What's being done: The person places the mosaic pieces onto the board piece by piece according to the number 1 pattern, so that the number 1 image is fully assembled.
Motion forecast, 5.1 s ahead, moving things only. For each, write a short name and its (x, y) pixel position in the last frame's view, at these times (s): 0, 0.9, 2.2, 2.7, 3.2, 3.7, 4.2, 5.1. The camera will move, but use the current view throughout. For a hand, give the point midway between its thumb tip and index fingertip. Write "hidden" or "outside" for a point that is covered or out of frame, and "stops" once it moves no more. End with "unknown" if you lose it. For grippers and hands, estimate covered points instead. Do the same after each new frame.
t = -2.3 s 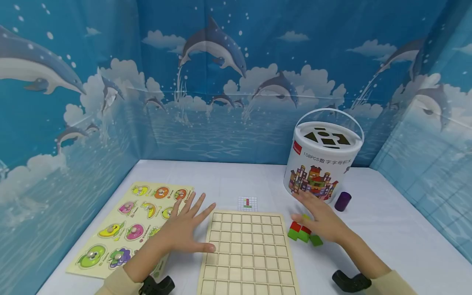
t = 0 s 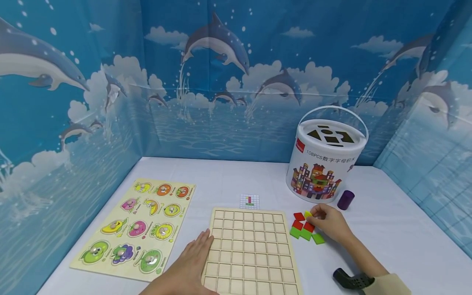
yellow triangular mosaic piece: (308, 215) (306, 212) (280, 214) (267, 214) (255, 214) (245, 216) (240, 223) (239, 225)
right hand: (316, 218) (314, 215) (288, 216) (275, 215) (263, 214) (252, 215) (249, 221) (246, 222)

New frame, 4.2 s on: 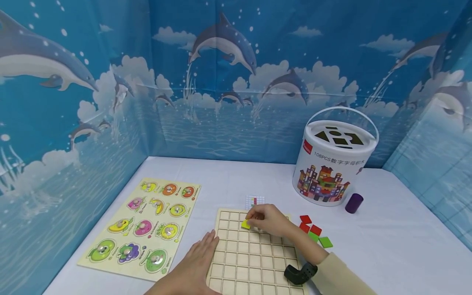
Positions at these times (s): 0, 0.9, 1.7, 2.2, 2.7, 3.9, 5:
right hand: (254, 222) (251, 224) (252, 225) (253, 223) (259, 220) (295, 214) (312, 218)

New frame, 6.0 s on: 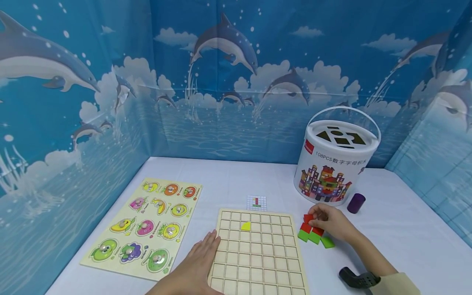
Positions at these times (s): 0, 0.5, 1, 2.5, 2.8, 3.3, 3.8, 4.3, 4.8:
red square mosaic piece: (308, 218) (309, 218) (305, 215) (280, 219) (274, 220) (263, 222) (257, 220) (257, 224) (256, 226)
right hand: (315, 220) (317, 216) (313, 212) (288, 214) (282, 215) (271, 217) (266, 216) (265, 221) (264, 222)

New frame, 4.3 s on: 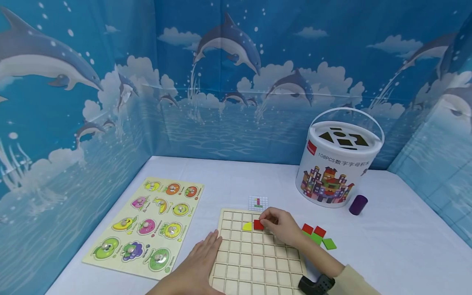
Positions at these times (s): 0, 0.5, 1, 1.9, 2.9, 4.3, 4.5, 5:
right hand: (267, 221) (266, 223) (266, 225) (267, 222) (284, 221) (325, 221) (326, 224) (323, 229)

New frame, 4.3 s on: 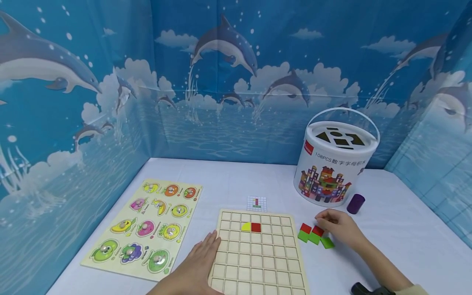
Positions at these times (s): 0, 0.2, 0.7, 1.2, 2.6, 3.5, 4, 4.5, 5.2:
red square mosaic piece: (318, 231) (318, 231) (317, 230) (318, 230) (315, 228) (301, 231) (290, 236) (278, 239) (264, 239)
right hand: (322, 220) (324, 223) (321, 228) (323, 231) (321, 228) (306, 230) (295, 233) (284, 236) (270, 236)

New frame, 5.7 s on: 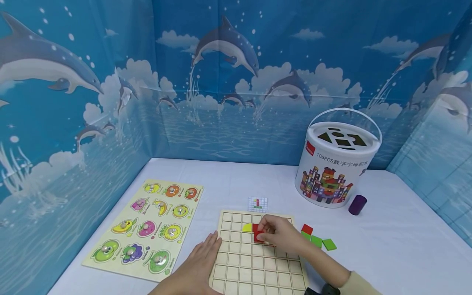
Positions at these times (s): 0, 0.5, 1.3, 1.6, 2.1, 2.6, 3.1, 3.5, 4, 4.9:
right hand: (265, 234) (264, 235) (264, 236) (265, 236) (265, 236) (267, 234) (275, 232) (283, 230) (296, 226) (312, 225)

